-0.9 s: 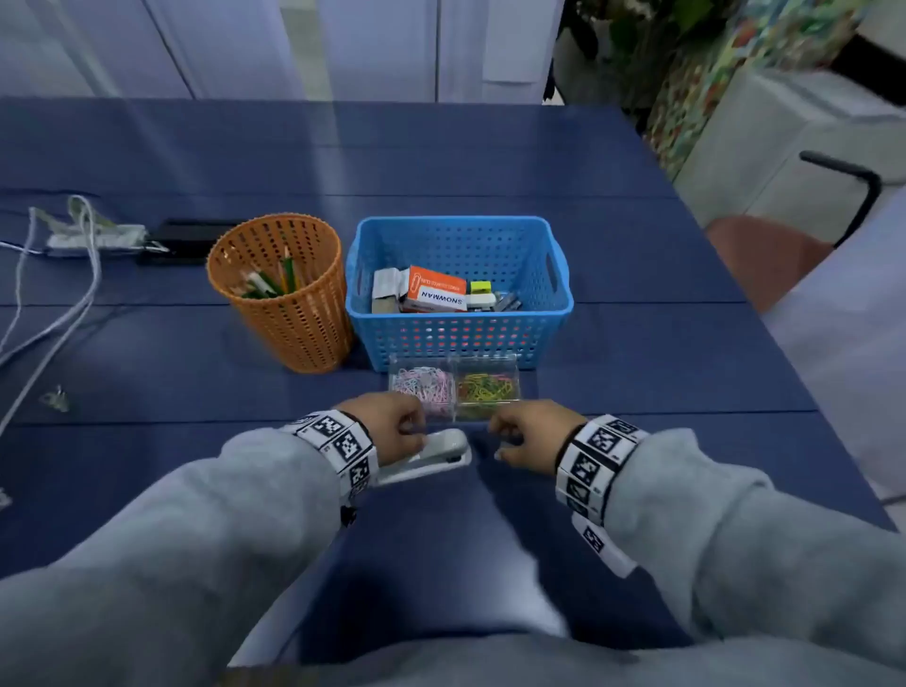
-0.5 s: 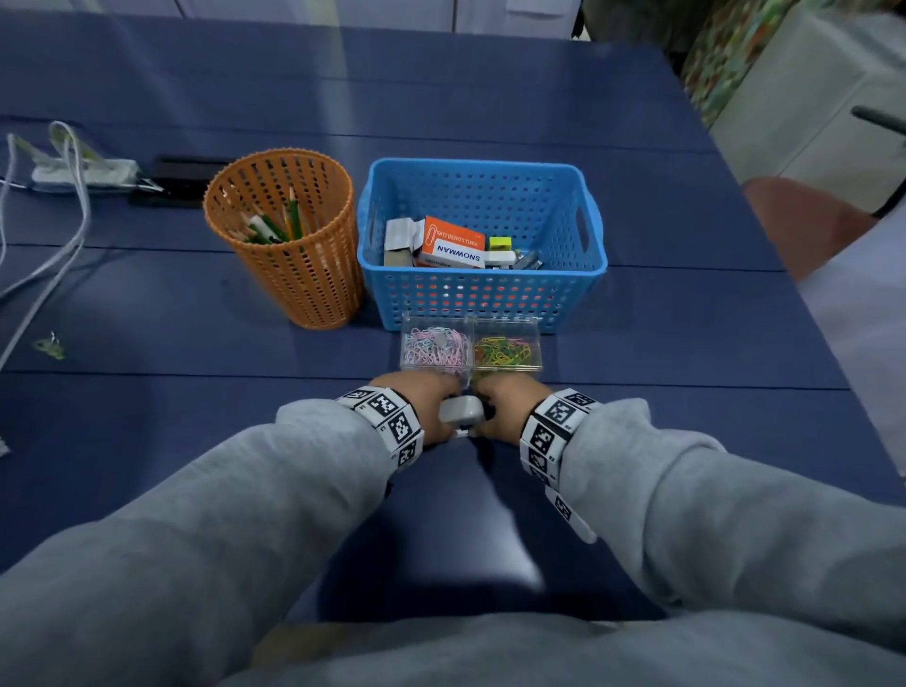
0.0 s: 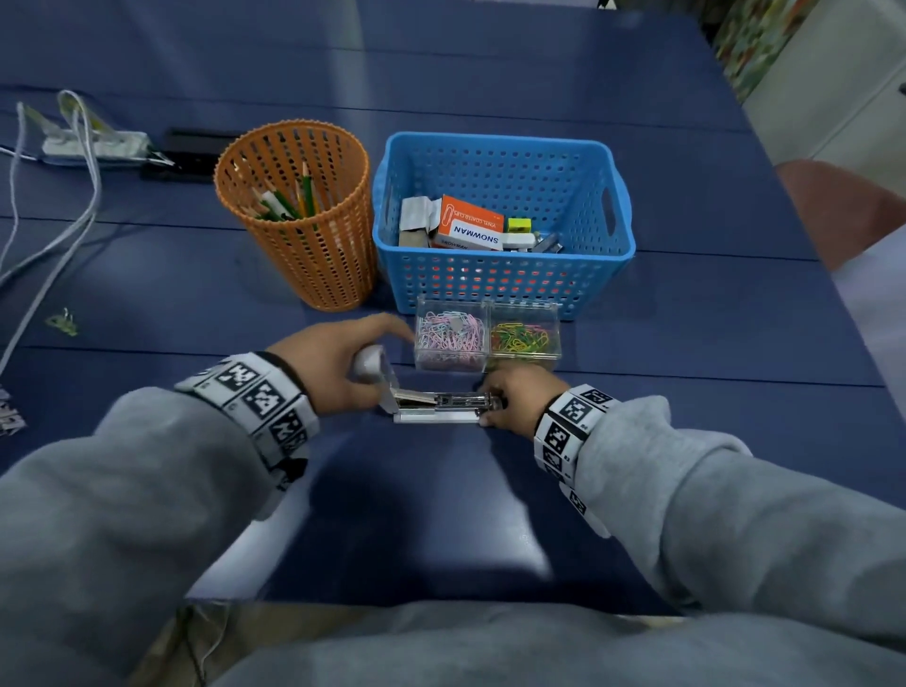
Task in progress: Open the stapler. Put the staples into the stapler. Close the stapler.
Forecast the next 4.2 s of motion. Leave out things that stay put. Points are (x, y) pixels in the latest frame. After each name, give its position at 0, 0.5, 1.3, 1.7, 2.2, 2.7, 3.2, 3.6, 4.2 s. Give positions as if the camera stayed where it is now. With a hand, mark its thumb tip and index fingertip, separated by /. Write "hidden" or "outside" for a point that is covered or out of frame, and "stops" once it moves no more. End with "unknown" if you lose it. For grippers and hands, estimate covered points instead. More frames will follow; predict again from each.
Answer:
white stapler: (436, 407) (428, 407) (444, 408) (444, 407) (428, 409) (425, 407) (426, 405) (459, 393) (465, 399)
strip of staples: hidden hidden (547, 407) (499, 392) (453, 400) (461, 400) (461, 400) hidden hidden
left hand: (385, 396)/(409, 352) (328, 423)/(334, 395) (401, 421)/(408, 398) (401, 420)/(410, 396) (403, 422)/(409, 402) (350, 426)/(345, 399) (367, 388)/(367, 359) (456, 410)/(460, 374) (445, 413)/(447, 391)
right hand: (478, 422)/(479, 392) (477, 421)/(478, 391) (546, 427)/(551, 406) (506, 399)/(507, 394) (460, 398)/(465, 396) (476, 411)/(478, 392) (477, 412)/(482, 395) (479, 419)/(489, 398) (467, 392)/(478, 404)

